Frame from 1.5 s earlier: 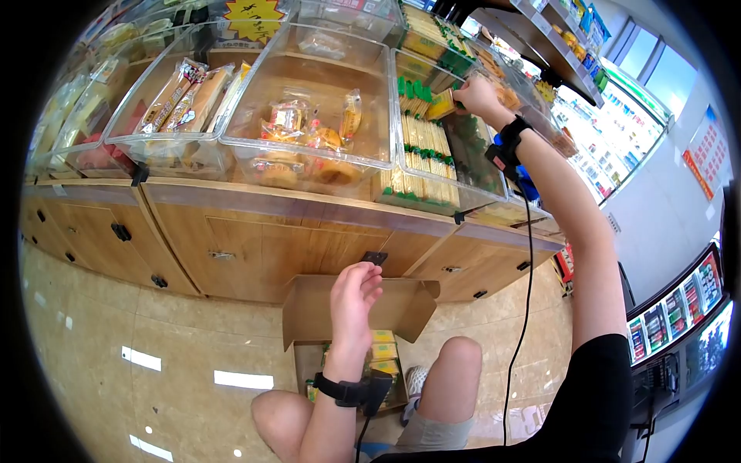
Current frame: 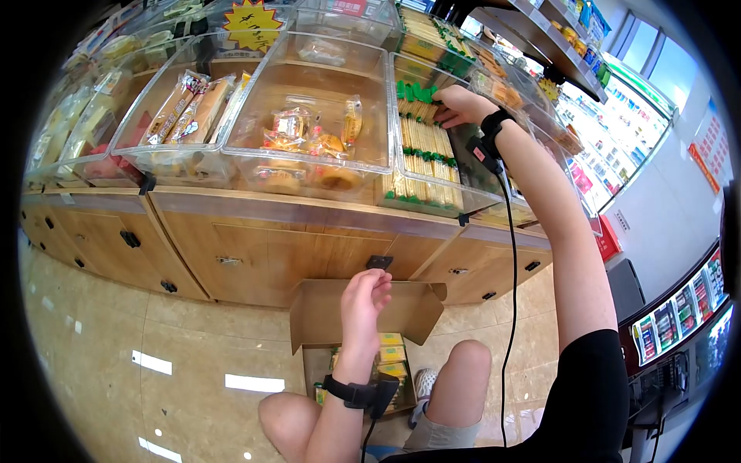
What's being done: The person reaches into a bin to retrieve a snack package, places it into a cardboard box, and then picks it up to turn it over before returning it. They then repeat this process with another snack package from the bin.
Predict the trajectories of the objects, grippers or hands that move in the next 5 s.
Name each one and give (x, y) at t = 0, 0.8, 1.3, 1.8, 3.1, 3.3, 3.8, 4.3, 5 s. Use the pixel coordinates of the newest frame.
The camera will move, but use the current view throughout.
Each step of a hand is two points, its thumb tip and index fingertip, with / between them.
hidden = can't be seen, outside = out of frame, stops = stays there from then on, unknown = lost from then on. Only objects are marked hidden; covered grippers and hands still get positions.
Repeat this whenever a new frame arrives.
left hand: (373, 273)/(381, 273) (380, 280)/(386, 280) (380, 290)/(384, 290) (380, 296)/(384, 298) (368, 304)/(369, 306) (365, 306)/(367, 308) (346, 314)/(345, 317) (329, 340)/(329, 345) (334, 360)/(329, 358)
right hand: (432, 95)/(433, 104) (457, 92)/(450, 104) (515, 137)/(494, 138) (520, 220)/(502, 221) (451, 279)/(444, 286) (443, 281)/(436, 288) (419, 294)/(415, 300) stops

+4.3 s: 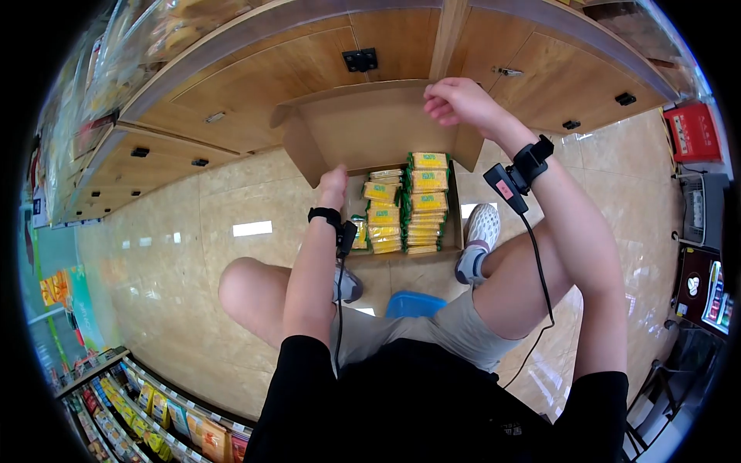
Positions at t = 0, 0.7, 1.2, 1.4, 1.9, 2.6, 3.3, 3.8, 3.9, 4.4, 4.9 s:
yellow cracker packet with green ends: (380, 192) (381, 192) (372, 194) (370, 188) (363, 145) (340, 123) (329, 118) (313, 117) (315, 112) (301, 39) outside
left hand: (346, 167)/(347, 173) (369, 189)/(365, 188) (358, 185)/(356, 182) (353, 179)/(352, 175) (334, 142)/(335, 127) (319, 131)/(316, 110) (312, 124)/(306, 100) (272, 125)/(278, 103) (262, 125)/(273, 108) (239, 125)/(260, 110) (240, 121)/(265, 106)
right hand: (429, 89)/(428, 100) (427, 94)/(427, 106) (421, 94)/(419, 105) (422, 94)/(421, 104) (410, 112)/(412, 120) (374, 109)/(372, 112) (367, 103)/(361, 101) (359, 96)/(352, 92) (355, 92)/(348, 89) outside unknown

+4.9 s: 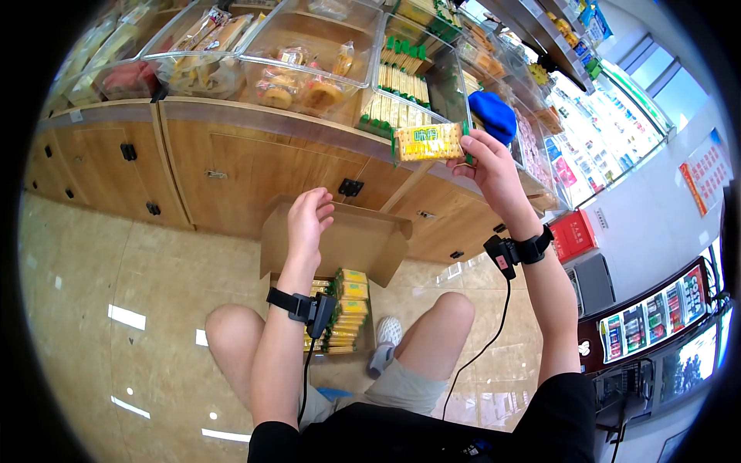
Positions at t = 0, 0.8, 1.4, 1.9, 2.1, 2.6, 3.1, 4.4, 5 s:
yellow cracker packet with green ends: (431, 142) (460, 69) (450, 59) (438, 59) (433, 60) (427, 61) (424, 60) (427, 66) (427, 66)
left hand: (319, 191)/(325, 191) (316, 187)/(322, 186) (317, 182)/(326, 181) (315, 180)/(324, 181) (315, 181)/(324, 182) (317, 181)/(327, 183) (319, 183)/(328, 184) (335, 190)/(343, 193) (335, 201)/(341, 204)
right hand: (469, 138)/(455, 136) (486, 68)/(479, 70) (463, 54)/(463, 58) (445, 54)/(449, 62) (441, 53)/(445, 60) (433, 52)/(435, 57) (424, 49)/(429, 57) (443, 55)/(443, 66) (479, 72)/(467, 77)

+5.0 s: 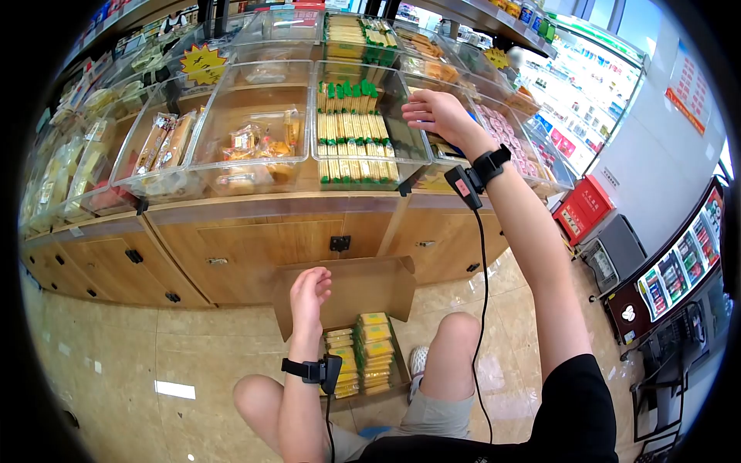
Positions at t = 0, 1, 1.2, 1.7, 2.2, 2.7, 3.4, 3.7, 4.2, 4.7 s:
left hand: (317, 271)/(324, 270) (325, 276)/(329, 275) (324, 278)/(328, 277) (327, 279)/(331, 278) (313, 282)/(318, 283) (316, 297)/(317, 299) (317, 327)/(318, 333) (322, 332)/(321, 337) (327, 330)/(326, 336) (327, 333)/(328, 336)
right hand: (416, 93)/(409, 102) (418, 213)/(407, 220) (392, 246)/(385, 255) (374, 273)/(372, 284) (371, 285)/(371, 292) (368, 287)/(369, 293) (375, 278)/(374, 285) (377, 280)/(378, 286) (372, 284)/(374, 286) (371, 284)/(373, 290)

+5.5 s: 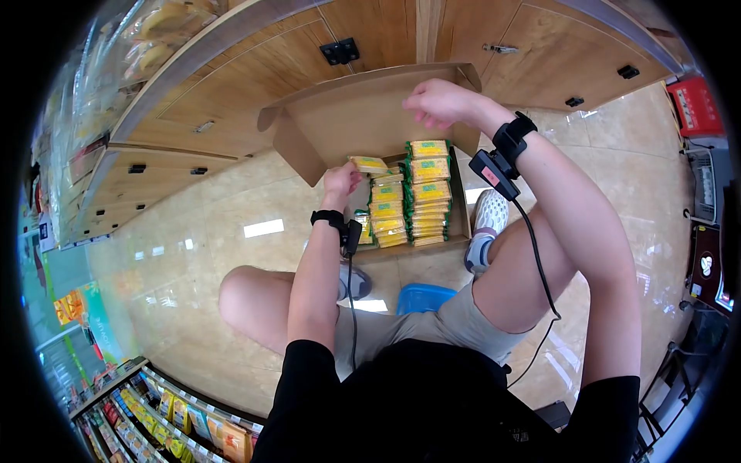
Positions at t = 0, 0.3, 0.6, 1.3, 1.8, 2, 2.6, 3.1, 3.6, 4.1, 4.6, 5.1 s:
yellow cracker packet with green ends: (369, 164) (367, 149) (360, 130) (345, 105) (341, 99) (341, 100) (331, 98) (330, 90) (337, 82) (343, 8) outside hidden
left hand: (354, 165)/(356, 169) (347, 151)/(350, 156) (331, 134)/(335, 138) (313, 128)/(317, 131) (319, 127)/(319, 128) (320, 127)/(320, 130) (313, 118)/(319, 114) (308, 113)/(312, 111) (293, 105)/(303, 103) (255, 106)/(274, 102) (240, 107)/(254, 102) (221, 110)/(237, 104)
right hand: (403, 105)/(412, 109) (399, 106)/(410, 108) (395, 108)/(405, 110) (369, 100)/(375, 109) (360, 94)/(367, 94) (357, 95)/(366, 91) (350, 87)/(352, 87) (351, 77)/(350, 79) (365, 72)/(356, 73) outside unknown

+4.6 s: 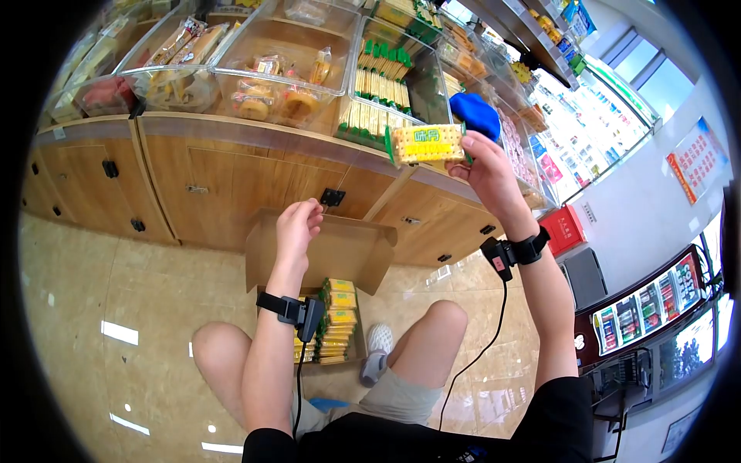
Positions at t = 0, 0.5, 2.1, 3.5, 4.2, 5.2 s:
yellow cracker packet with green ends: (427, 144) (449, 79) (418, 65) (411, 72) (410, 71) (430, 73)
right hand: (469, 141)/(455, 138) (483, 78)/(473, 82) (424, 57)/(429, 64) (415, 62)/(415, 69) (415, 61)/(416, 68) (452, 91)/(466, 109)

